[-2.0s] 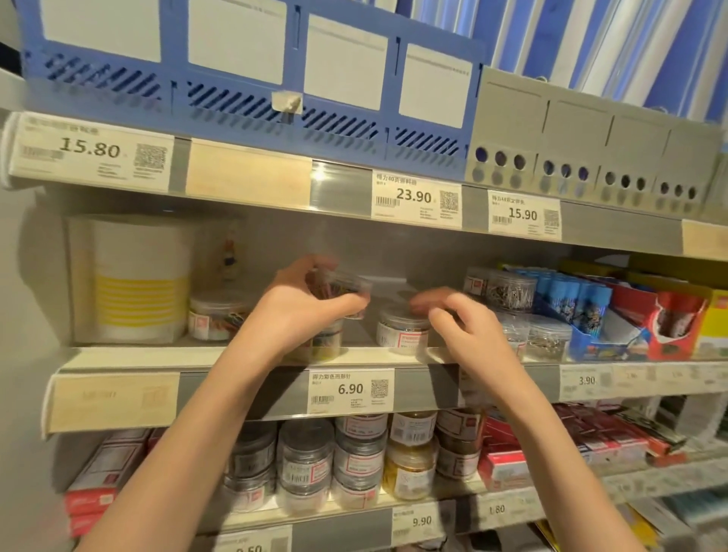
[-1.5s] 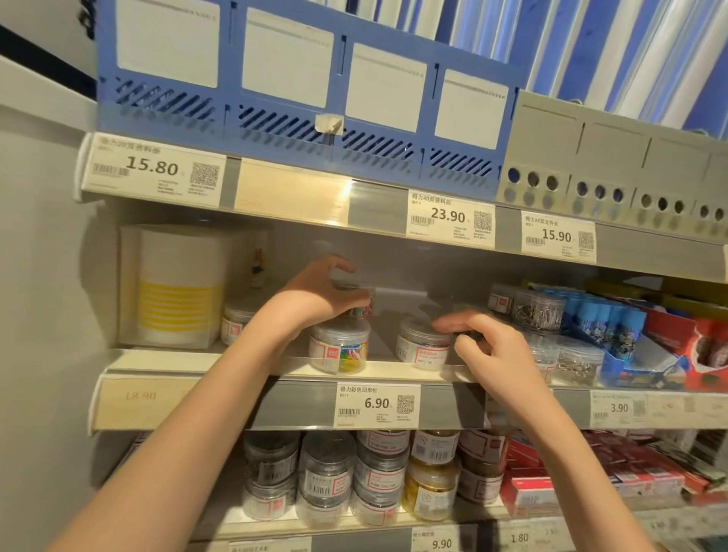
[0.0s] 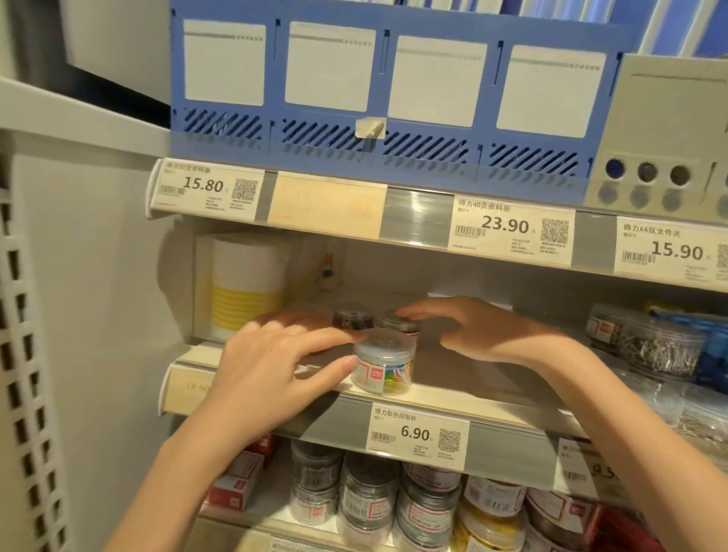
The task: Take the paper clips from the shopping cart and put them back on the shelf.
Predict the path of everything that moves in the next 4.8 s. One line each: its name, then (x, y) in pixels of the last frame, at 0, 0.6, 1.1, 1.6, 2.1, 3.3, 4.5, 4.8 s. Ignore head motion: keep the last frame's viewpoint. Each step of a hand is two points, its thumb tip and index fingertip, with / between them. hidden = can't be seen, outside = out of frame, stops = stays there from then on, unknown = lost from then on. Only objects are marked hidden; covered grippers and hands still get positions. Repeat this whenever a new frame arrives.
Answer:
clear tub of colored paper clips: (383, 364) (383, 364) (383, 364) (383, 364) (383, 364) (383, 364) (347, 269) (334, 273)
clear tub of colored paper clips: (398, 327) (368, 318) (363, 311) (344, 303) (338, 302) stops
left hand: (358, 352)/(354, 350) (355, 356)/(335, 356) (356, 353)/(336, 371) (357, 352)/(341, 370) (358, 351)/(342, 365) (353, 350)/(336, 366) stops
right hand: (452, 336)/(393, 313) (420, 319)/(375, 304) (405, 309)/(366, 292) (381, 299)/(341, 283) (374, 300)/(326, 287) (370, 304)/(347, 289) (350, 276)/(345, 254) (331, 279)/(334, 259)

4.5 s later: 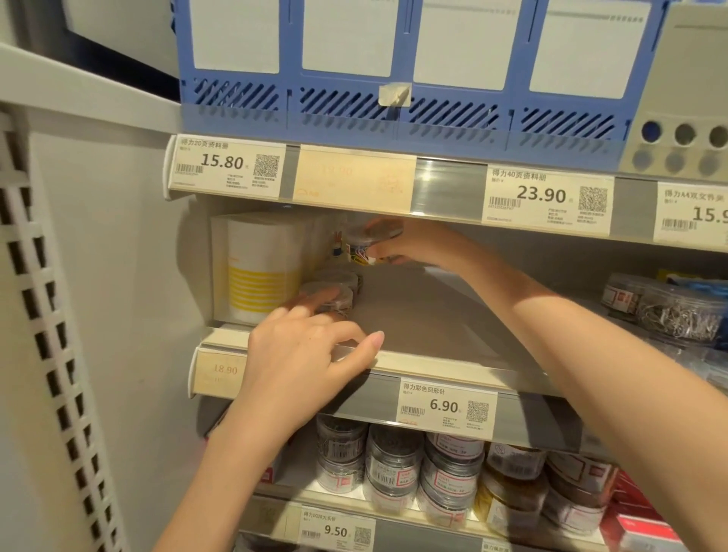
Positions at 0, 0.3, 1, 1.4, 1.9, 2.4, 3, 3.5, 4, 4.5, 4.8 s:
clear tub of colored paper clips: (363, 247) (348, 251) (344, 252) (344, 256) (344, 256) (344, 256) hidden hidden hidden hidden hidden
left hand: (378, 327)/(360, 351) (377, 326)/(359, 348) (380, 329)/(372, 334) (379, 332)/(357, 317) (405, 350)/(387, 307) (576, 500)/(545, 393) outside unknown
right hand: (366, 254)/(359, 231) (345, 257)/(347, 237) (346, 260)/(343, 233) (374, 271)/(380, 230) (427, 322)/(435, 284) (582, 495)/(594, 400) outside unknown

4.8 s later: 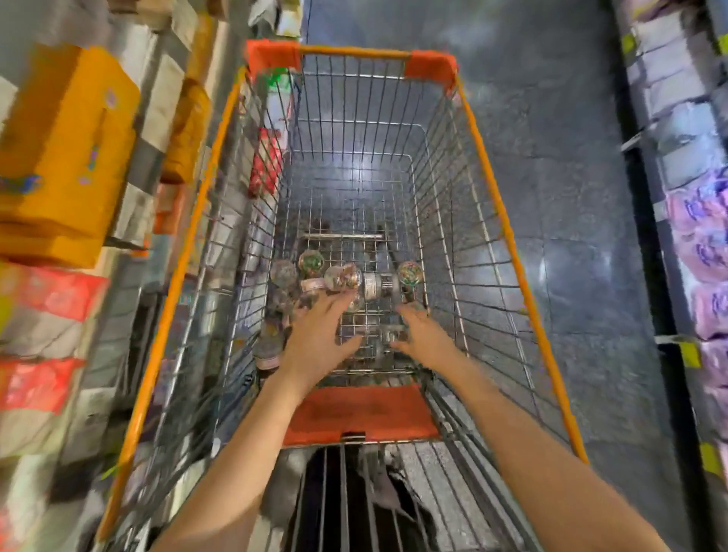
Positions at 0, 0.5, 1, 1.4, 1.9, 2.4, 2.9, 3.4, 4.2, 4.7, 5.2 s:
clear tub of silver paper clips: hidden (389, 333) (385, 332) (342, 329) (330, 340) (323, 357) (321, 359) (328, 358) hidden hidden hidden
clear tub of silver paper clips: hidden (380, 345) (380, 345) (380, 345) (380, 345) (381, 352) (380, 351) (357, 344) (341, 365) (335, 366) (326, 358)
left hand: (364, 329)/(353, 287) (356, 337)/(345, 304) (348, 340)/(338, 310) (348, 327)/(333, 308) (349, 343)/(331, 326) (342, 363)/(326, 340) (335, 368)/(326, 334) (353, 375)/(333, 330) (361, 383)/(334, 358) (357, 380)/(324, 351) (347, 372)/(315, 347)
right hand: (388, 342)/(396, 304) (396, 343)/(392, 319) (386, 342)/(385, 318) (351, 347)/(347, 314) (366, 361)/(365, 323) (381, 366)/(379, 344) (377, 368)/(380, 341) (355, 359)/(353, 333) (367, 366)/(365, 342) (418, 350)/(413, 321) (404, 347)/(402, 324)

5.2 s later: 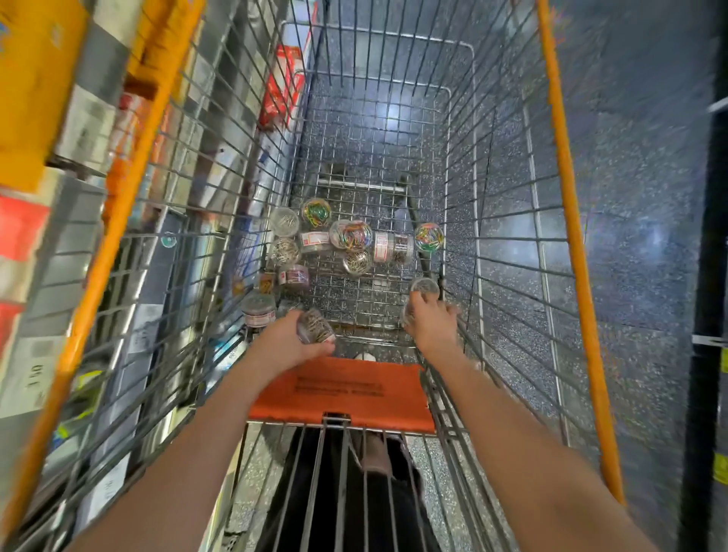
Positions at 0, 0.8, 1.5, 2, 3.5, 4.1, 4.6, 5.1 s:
clear tub of silver paper clips: (315, 328) (196, 287) hidden hidden hidden hidden hidden hidden
clear tub of silver paper clips: (419, 313) (330, 243) hidden hidden hidden hidden hidden hidden
left hand: (338, 346)/(307, 311) (257, 334)/(156, 215) unknown
right hand: (409, 321)/(411, 295) (301, 252)/(305, 166) unknown

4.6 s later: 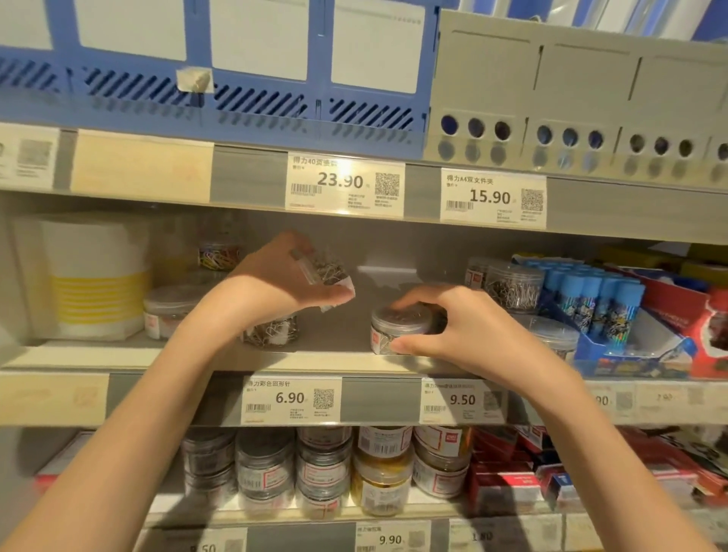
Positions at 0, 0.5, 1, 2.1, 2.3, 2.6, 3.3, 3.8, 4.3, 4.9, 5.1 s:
clear tub of silver paper clips: (271, 329) (271, 329) (271, 329) (271, 329) (271, 329) (271, 329) (271, 329) (271, 329) (294, 316) (473, 277) (472, 286)
clear tub of silver paper clips: (326, 277) (360, 304) (397, 319) (405, 291) (429, 269) (440, 269) (447, 276) (440, 275) stops
clear tub of silver paper clips: (402, 330) (440, 291) (525, 292) (550, 309) stops
left hand: (356, 289)/(322, 250) (385, 324)/(380, 276) (420, 340)/(422, 284) (432, 304)/(419, 252) (451, 273)/(441, 235) (454, 278)/(451, 248) (459, 283)/(455, 238) (353, 315)/(361, 285) (324, 332)/(338, 300) (505, 287)/(503, 255) (498, 294)/(494, 271)
right hand: (386, 343)/(385, 305) (427, 302)/(426, 263) (516, 300)/(520, 268) (521, 373)/(565, 316) (530, 377)/(554, 327) (531, 379)/(554, 332) (536, 377)/(549, 337) (529, 379)/(531, 354) (507, 387)/(518, 349) stops

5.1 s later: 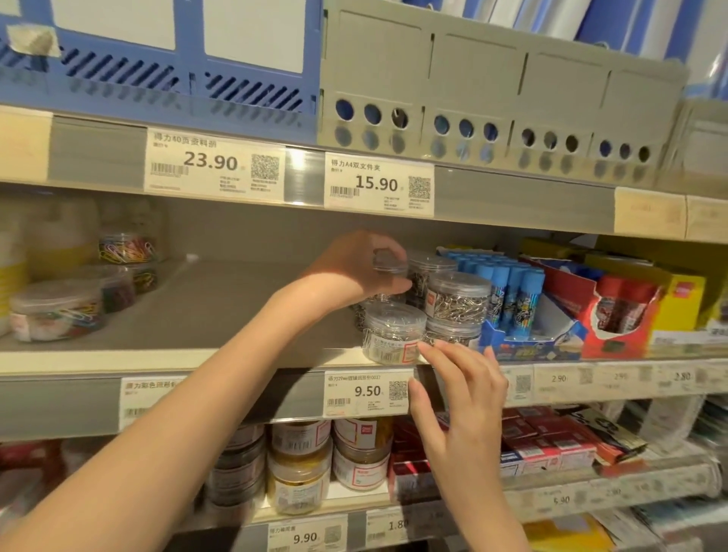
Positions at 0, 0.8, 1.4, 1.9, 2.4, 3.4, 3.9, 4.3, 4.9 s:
left hand: (412, 285)/(411, 262) (397, 286)/(395, 241) (384, 432)/(394, 367) outside outside outside outside outside outside
right hand: (415, 377)/(424, 337) (415, 386)/(423, 342) (406, 485)/(427, 416) outside outside outside outside outside outside

